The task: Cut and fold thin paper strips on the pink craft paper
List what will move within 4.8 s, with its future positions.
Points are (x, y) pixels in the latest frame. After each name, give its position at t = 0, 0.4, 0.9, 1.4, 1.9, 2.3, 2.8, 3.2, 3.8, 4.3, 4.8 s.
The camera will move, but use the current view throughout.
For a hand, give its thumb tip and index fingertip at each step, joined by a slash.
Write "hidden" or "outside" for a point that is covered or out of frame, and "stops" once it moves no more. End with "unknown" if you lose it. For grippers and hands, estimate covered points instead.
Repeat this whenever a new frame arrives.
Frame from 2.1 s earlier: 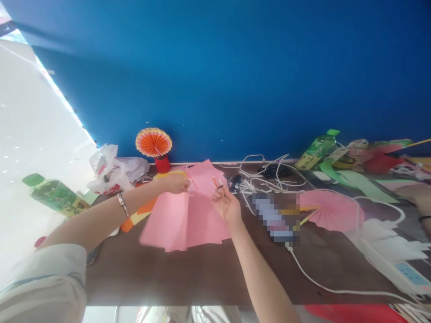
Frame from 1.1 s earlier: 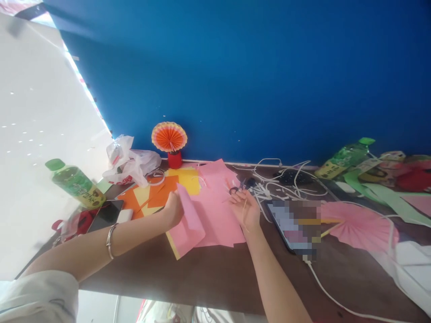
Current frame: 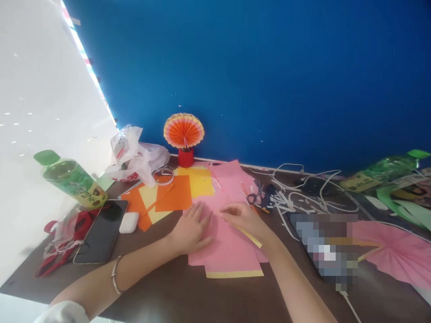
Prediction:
pink paper sheet with yellow edging: (230, 240) (232, 244) (229, 238) (229, 238) (229, 238) (229, 238) (229, 238) (228, 239) (221, 224) (231, 230) (229, 229)
thin yellow paper strip: (248, 235) (230, 213) (223, 204) (222, 204) (222, 206) (223, 206) (203, 200) (200, 201) (190, 216) (203, 217) (201, 214)
left hand: (214, 239)/(213, 215) (209, 239)/(208, 218) (209, 238)/(207, 216) (208, 238)/(207, 216) (207, 237)/(207, 217) (207, 237)/(207, 217) (208, 238)/(207, 217) (208, 237)/(206, 216) (229, 254)/(215, 238) (226, 270)/(220, 237) (204, 265)/(204, 243)
right hand: (219, 213)/(217, 213) (201, 204)/(203, 208) (199, 202)/(205, 203) (197, 202)/(204, 203) (196, 202)/(202, 203) (196, 202)/(203, 202) (199, 200)/(197, 197) (210, 197)/(207, 194) (198, 207)/(201, 202) (207, 203)/(209, 186) (205, 201)/(212, 189)

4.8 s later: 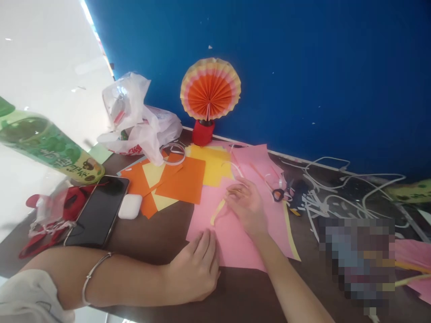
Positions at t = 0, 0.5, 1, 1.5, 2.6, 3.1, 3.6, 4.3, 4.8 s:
pink paper sheet with yellow edging: (251, 230) (242, 226) stops
left hand: (216, 267)/(218, 241) (214, 267)/(213, 254) (216, 268)/(208, 258) (217, 270)/(208, 253) (218, 270)/(209, 255) (218, 270)/(208, 253) (219, 270)/(210, 251) (219, 269)/(209, 251) (220, 263)/(215, 240)
right hand: (226, 194)/(235, 179) (225, 194)/(235, 179) (225, 195)/(234, 180) (224, 195)/(233, 180) (222, 194)/(229, 182) (220, 194)/(226, 183) (219, 194)/(223, 185) stops

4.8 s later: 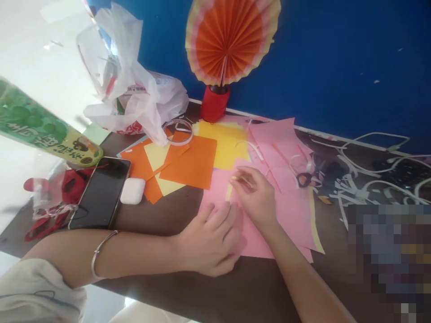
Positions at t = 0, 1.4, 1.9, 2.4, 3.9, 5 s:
pink paper sheet with yellow edging: (265, 220) (265, 220) (265, 220) (265, 220) (279, 260) (260, 264)
thin yellow paper strip: (229, 193) (232, 196) (232, 196) (233, 191) (237, 184) (270, 191)
left hand: (234, 255)/(228, 229) (228, 241)/(238, 222) (227, 241)/(238, 223) (234, 252)/(238, 212) (231, 198)/(231, 182) (252, 189)/(225, 187)
right hand: (233, 180)/(236, 169) (235, 180)/(235, 184) (234, 180)/(235, 175) (237, 179)/(237, 181) (258, 171)/(259, 171) (305, 200)/(285, 190)

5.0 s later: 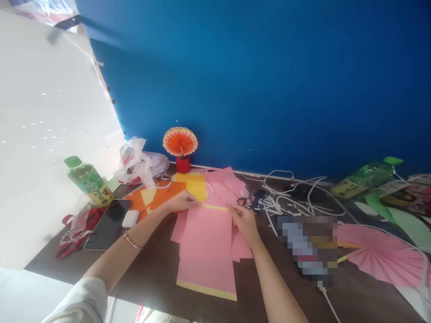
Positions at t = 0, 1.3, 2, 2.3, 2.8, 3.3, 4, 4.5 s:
pink paper sheet with yellow edging: (207, 250) (197, 212) stops
thin yellow paper strip: (214, 207) (215, 194) stops
thin orange paper strip: hidden hidden (212, 211) (221, 205) (214, 204) (203, 213) stops
left hand: (200, 204)/(187, 206) (167, 193)/(168, 192) (204, 197)/(206, 195) (210, 222)/(211, 224) (209, 221)/(210, 225) (205, 219)/(209, 220) (205, 215)/(208, 217) (204, 219)/(209, 220)
right hand: (227, 207)/(224, 206) (233, 209)/(230, 205) (211, 215)/(210, 221) (218, 209)/(216, 214) (216, 209)/(217, 205) (211, 217)/(205, 217) (210, 219)/(203, 214) (211, 220)/(205, 217)

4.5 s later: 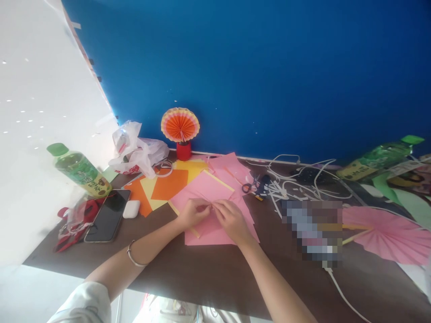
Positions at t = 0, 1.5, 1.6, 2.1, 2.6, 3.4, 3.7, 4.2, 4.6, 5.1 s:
thin orange paper strip: (207, 201) (207, 209) (208, 209) (203, 199) (198, 201) (217, 212) (220, 208) (224, 209) (239, 205) (248, 214)
white tape backing strip: hidden (232, 196) (234, 197) (271, 197) hidden hidden hidden hidden hidden hidden
left hand: (209, 208)/(215, 208) (202, 213)/(203, 216) (198, 213)/(199, 217) (186, 204)/(185, 212) (187, 202)/(190, 214) (205, 229)/(209, 229) (204, 226)/(209, 227) (205, 226)/(209, 228) (204, 212)/(209, 213) (181, 199)/(175, 191)
right hand: (217, 208)/(210, 206) (245, 194)/(243, 194) (250, 193)/(248, 193) (270, 195)/(267, 191) (218, 211)/(213, 217) (229, 197)/(230, 193) (236, 196)/(240, 186) (243, 194)/(243, 186) (258, 190)/(259, 189) (271, 189)/(271, 193)

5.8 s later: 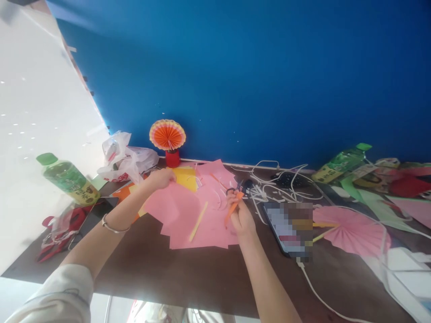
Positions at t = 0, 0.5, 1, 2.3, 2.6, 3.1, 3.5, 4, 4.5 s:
pink paper sheet with yellow edging: (175, 208) (152, 224) (161, 223) (213, 232) stops
thin yellow paper strip: (145, 206) (162, 192) (172, 191) hidden hidden hidden hidden hidden hidden
thin orange paper strip: (231, 210) (229, 211) (221, 214) (185, 199) (182, 199) (179, 201) stops
left hand: (169, 180)/(176, 182) (188, 218)/(181, 206) (172, 218)/(180, 208) (189, 232)/(191, 217) (190, 229)/(190, 214) stops
right hand: (235, 192)/(237, 191) (231, 192)/(232, 191) (227, 192)/(229, 191) (184, 198)/(187, 201) (182, 198)/(185, 202) stops

